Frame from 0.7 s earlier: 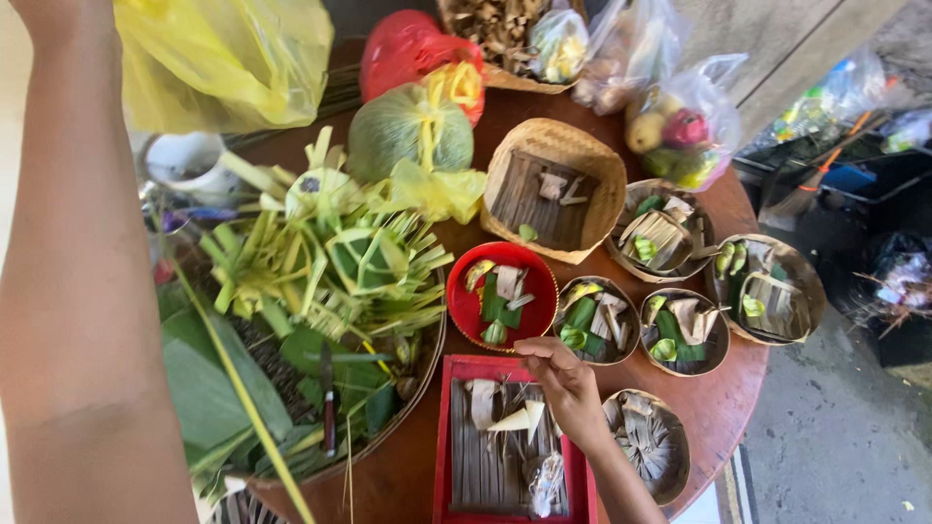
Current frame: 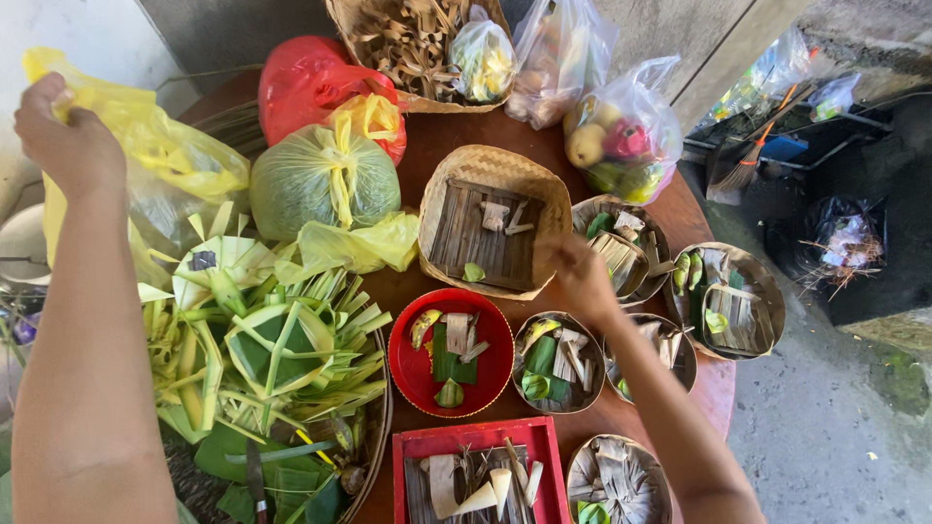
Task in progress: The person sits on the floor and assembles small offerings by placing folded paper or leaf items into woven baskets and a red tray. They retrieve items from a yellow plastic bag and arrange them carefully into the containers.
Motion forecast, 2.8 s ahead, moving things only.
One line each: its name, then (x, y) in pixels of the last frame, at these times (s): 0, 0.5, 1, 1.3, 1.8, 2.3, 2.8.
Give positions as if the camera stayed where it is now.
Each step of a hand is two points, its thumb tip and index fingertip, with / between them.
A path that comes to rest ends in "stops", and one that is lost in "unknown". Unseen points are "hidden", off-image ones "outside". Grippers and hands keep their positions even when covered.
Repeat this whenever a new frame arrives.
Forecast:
left hand: (78, 127)/(61, 89) (160, 175)/(149, 159) (150, 189)/(130, 164) (157, 202)/(143, 179) (136, 229)/(121, 204) (86, 273)/(69, 247) outside/(4, 369)
right hand: (551, 258)/(544, 247) (648, 135)/(669, 103) (629, 136)/(650, 128) (649, 126)/(654, 125) (680, 118)/(680, 124) (725, 58)/(715, 55) (754, 17)/(730, 17)

